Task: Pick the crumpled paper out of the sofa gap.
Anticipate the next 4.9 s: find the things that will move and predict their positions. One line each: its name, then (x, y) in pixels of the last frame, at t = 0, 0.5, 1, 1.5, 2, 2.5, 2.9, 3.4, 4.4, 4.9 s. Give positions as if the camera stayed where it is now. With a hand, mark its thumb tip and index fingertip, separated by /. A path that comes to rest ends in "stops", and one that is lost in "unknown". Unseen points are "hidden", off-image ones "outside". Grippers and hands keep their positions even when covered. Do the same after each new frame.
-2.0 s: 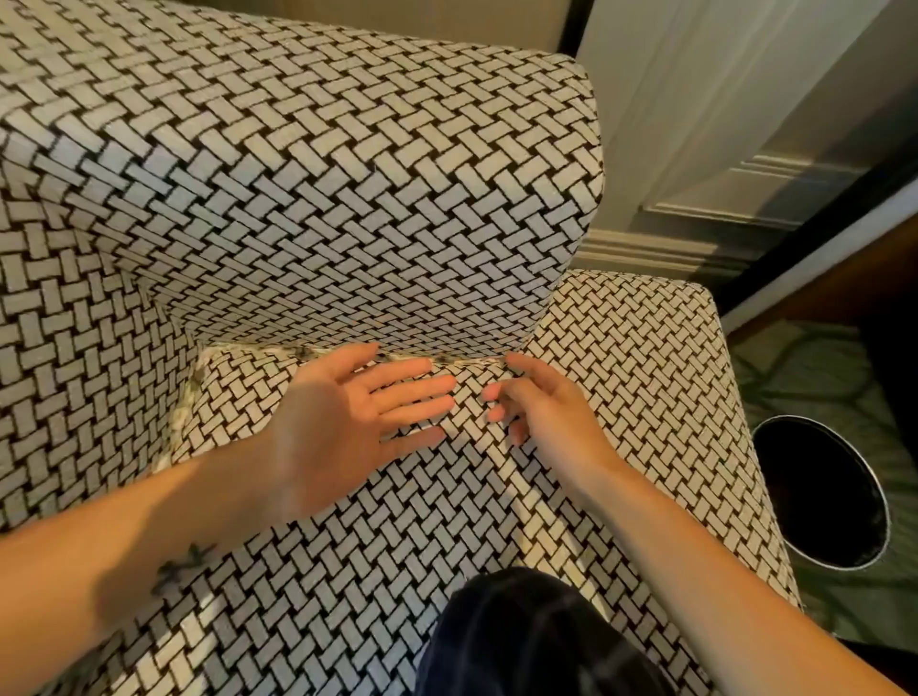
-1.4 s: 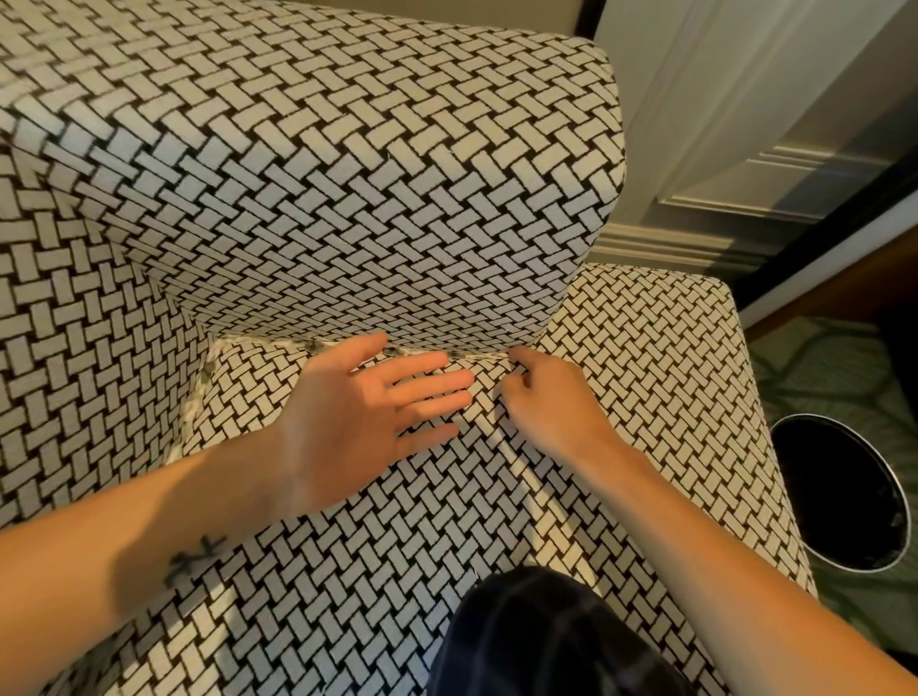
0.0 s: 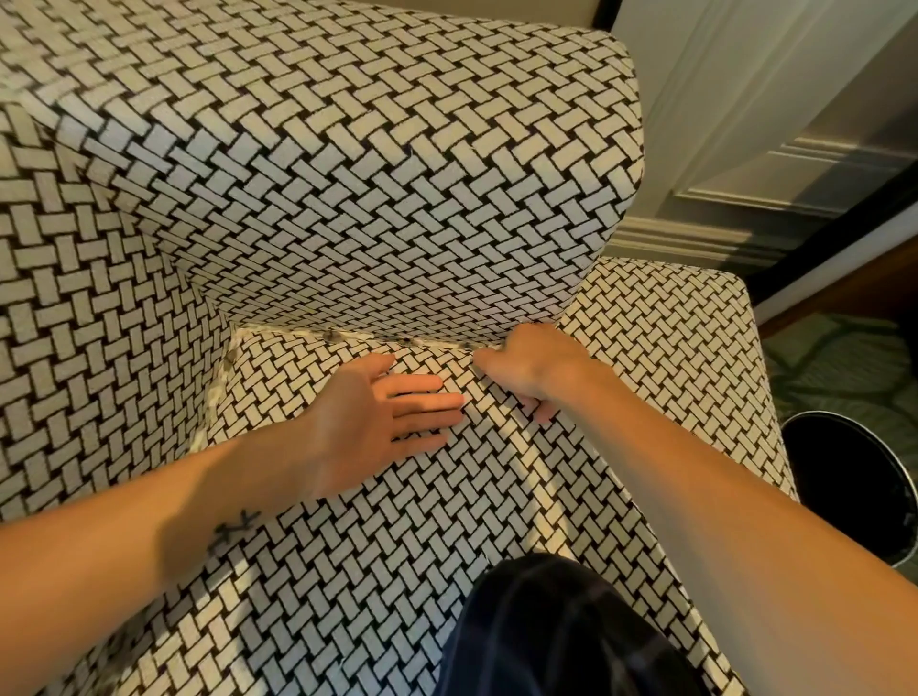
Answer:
crumpled white paper: hidden hidden hidden hidden hidden (512, 343) (498, 358) (473, 389) (426, 385) (416, 394)
left hand: (391, 363)/(445, 389) (400, 371)/(448, 396) (401, 368)/(446, 393) (402, 368)/(445, 392) (401, 366)/(446, 390) (397, 365)/(443, 388) (400, 363)/(444, 388) (412, 366)/(445, 386) (433, 377)/(435, 388) (409, 396)/(432, 375)
right hand: (481, 349)/(506, 381) (494, 365)/(491, 368) (481, 369)/(476, 366) (483, 354)/(484, 364) (473, 343)/(483, 361) (494, 346)/(491, 358) (507, 360)/(492, 368) (487, 389)/(470, 410) (438, 346)/(479, 380) (459, 333)/(467, 366)

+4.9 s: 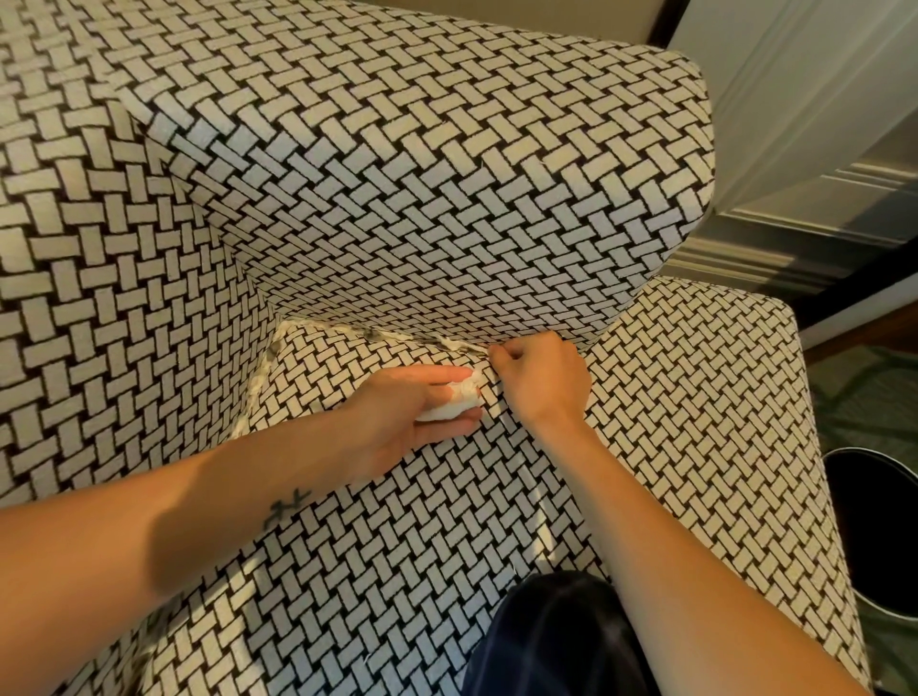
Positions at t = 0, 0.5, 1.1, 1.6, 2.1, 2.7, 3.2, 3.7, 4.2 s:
crumpled white paper: (453, 399) (444, 399) (451, 412) (448, 384) (434, 388) (430, 389) (430, 389) (439, 394) (441, 390)
left hand: (447, 400)/(471, 381) (438, 349)/(473, 382) (476, 396)/(474, 399) (453, 395)/(461, 366) (428, 393)/(459, 376) (425, 388)/(452, 374) (427, 387)/(452, 374) (442, 376)/(461, 374) (442, 373)/(468, 377)
right hand: (498, 341)/(503, 374) (475, 387)/(465, 373) (452, 399)/(470, 345) (501, 366)/(510, 341) (464, 342)/(496, 390) (466, 334)/(488, 380) (472, 334)/(487, 343) (491, 348)/(484, 361) (503, 363)/(490, 360)

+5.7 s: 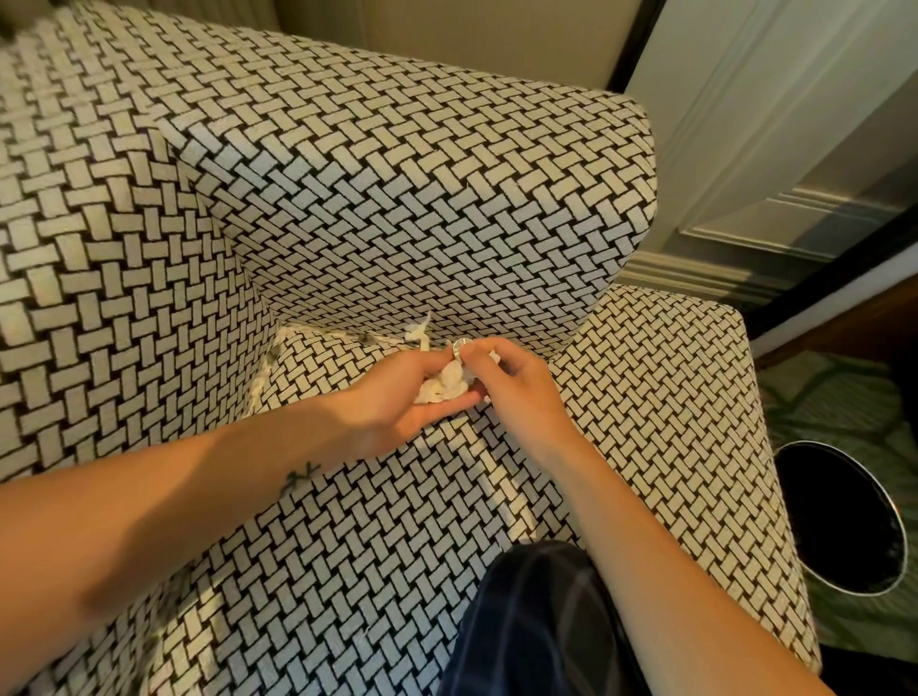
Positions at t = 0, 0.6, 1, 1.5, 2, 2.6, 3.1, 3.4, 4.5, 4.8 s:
crumpled white paper: (445, 382) (460, 325) (454, 268) (455, 231) (454, 240) (400, 347) (391, 371) (392, 373) (386, 378) (387, 378)
silver coin: (460, 349) (477, 290) (507, 199) (505, 135) (505, 120) stops
left hand: (459, 369)/(473, 369) (470, 333)/(497, 304) (447, 268)/(479, 259) (458, 231)/(486, 218) (453, 225)/(474, 208) (374, 302)/(416, 329) (343, 302)/(416, 353) (346, 306)/(420, 356) (352, 316)/(418, 364) (365, 327)/(397, 349)
right hand: (468, 350)/(453, 357) (490, 283)/(469, 287) (522, 193)/(492, 207) (520, 121)/(499, 143) (534, 102)/(517, 95) (482, 337)/(471, 330) (446, 364)/(465, 362) (431, 340)/(468, 378) (442, 344)/(433, 363) (440, 354)/(426, 347)

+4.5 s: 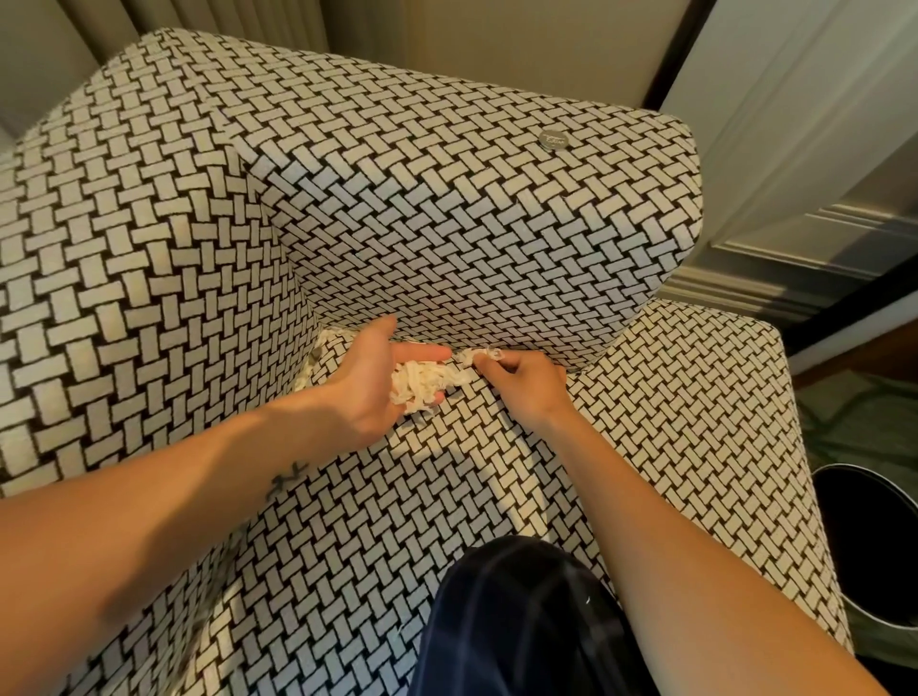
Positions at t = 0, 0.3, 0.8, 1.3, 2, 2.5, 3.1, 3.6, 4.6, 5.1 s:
crumpled white paper: (426, 383) (427, 384) (438, 382) (414, 358) (410, 357) (411, 356) (413, 358) (416, 358) (410, 347) (409, 343)
left hand: (396, 323)/(456, 371) (408, 334)/(438, 356) (445, 367)/(456, 357) (395, 371)/(413, 335) (385, 363)/(410, 334) (392, 363)/(417, 336) (396, 355)/(416, 336) (395, 366)/(429, 334) (407, 328)/(424, 321) (405, 323)/(424, 315)
right hand: (477, 352)/(468, 370) (478, 363)/(464, 355) (438, 370)/(429, 335) (469, 374)/(466, 343) (451, 374)/(443, 347) (480, 395)/(448, 356) (476, 368)/(474, 362) (459, 345)/(471, 384) (439, 342)/(467, 360) (455, 345)/(455, 365)

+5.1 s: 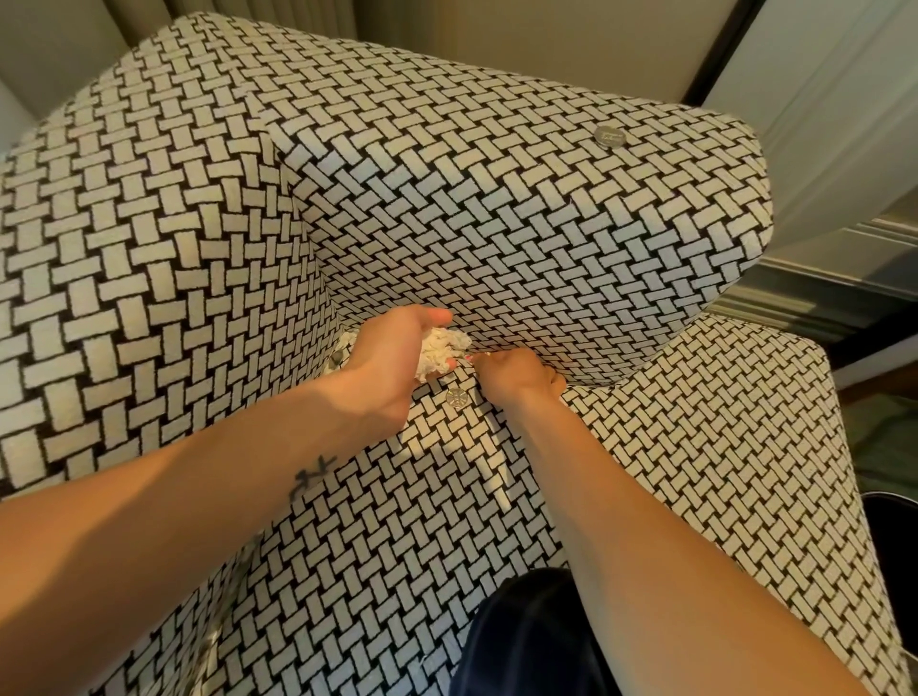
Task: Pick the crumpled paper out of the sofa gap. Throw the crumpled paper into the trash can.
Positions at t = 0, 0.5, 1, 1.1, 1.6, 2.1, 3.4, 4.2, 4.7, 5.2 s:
crumpled white paper: (442, 350) (442, 353) (440, 365) (445, 366) (505, 401) (729, 460) (856, 588) (856, 588) (856, 588) hidden
yellow and white paper scrap: hidden (485, 350) (491, 344) (493, 339) (518, 372) (734, 419) (854, 574) (854, 574) (854, 574) hidden
left hand: (438, 329)/(458, 320) (438, 329)/(456, 325) (442, 340)/(464, 345) (451, 344)/(465, 351) (548, 386)/(575, 401) (884, 495)/(869, 475) outside outside (508, 339)/(559, 374) (402, 309)/(457, 339)
right hand: (482, 353)/(480, 373) (480, 345)/(464, 369) (521, 345)/(498, 341) (526, 343)/(501, 339) (553, 389)/(547, 373) outside outside outside (699, 423)/(656, 405) (514, 404)/(498, 385)

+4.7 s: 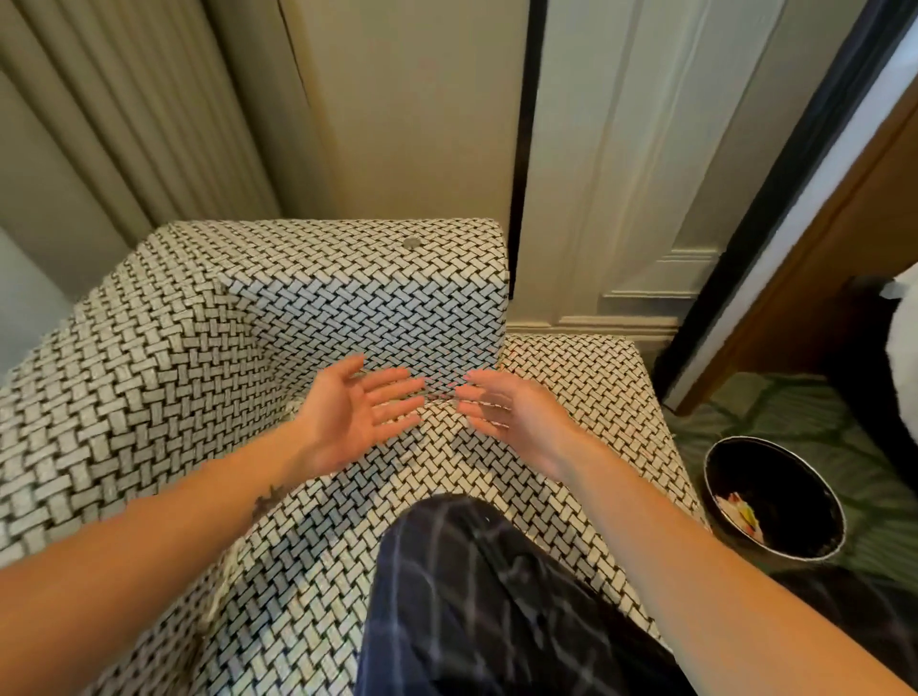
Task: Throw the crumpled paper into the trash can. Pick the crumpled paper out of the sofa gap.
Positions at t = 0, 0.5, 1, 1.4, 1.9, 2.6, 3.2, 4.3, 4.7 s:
silver coin: (373, 423) (374, 422) (374, 421) (362, 406) (372, 272) (380, 249) stops
left hand: (364, 357)/(407, 375) (310, 360)/(353, 375) (295, 376)/(335, 382) (295, 352)/(339, 357) (282, 283)/(332, 286) (284, 289)/(340, 293) (276, 302)/(330, 307) (258, 337)/(311, 338) (257, 334)/(309, 335)
right hand: (477, 377)/(460, 377) (399, 409)/(389, 401) (367, 428)/(365, 412) (369, 401)/(364, 397) (375, 273)/(364, 258) (381, 265)/(373, 237) (385, 311)/(360, 291) (370, 397)/(381, 412) (355, 396)/(378, 409)

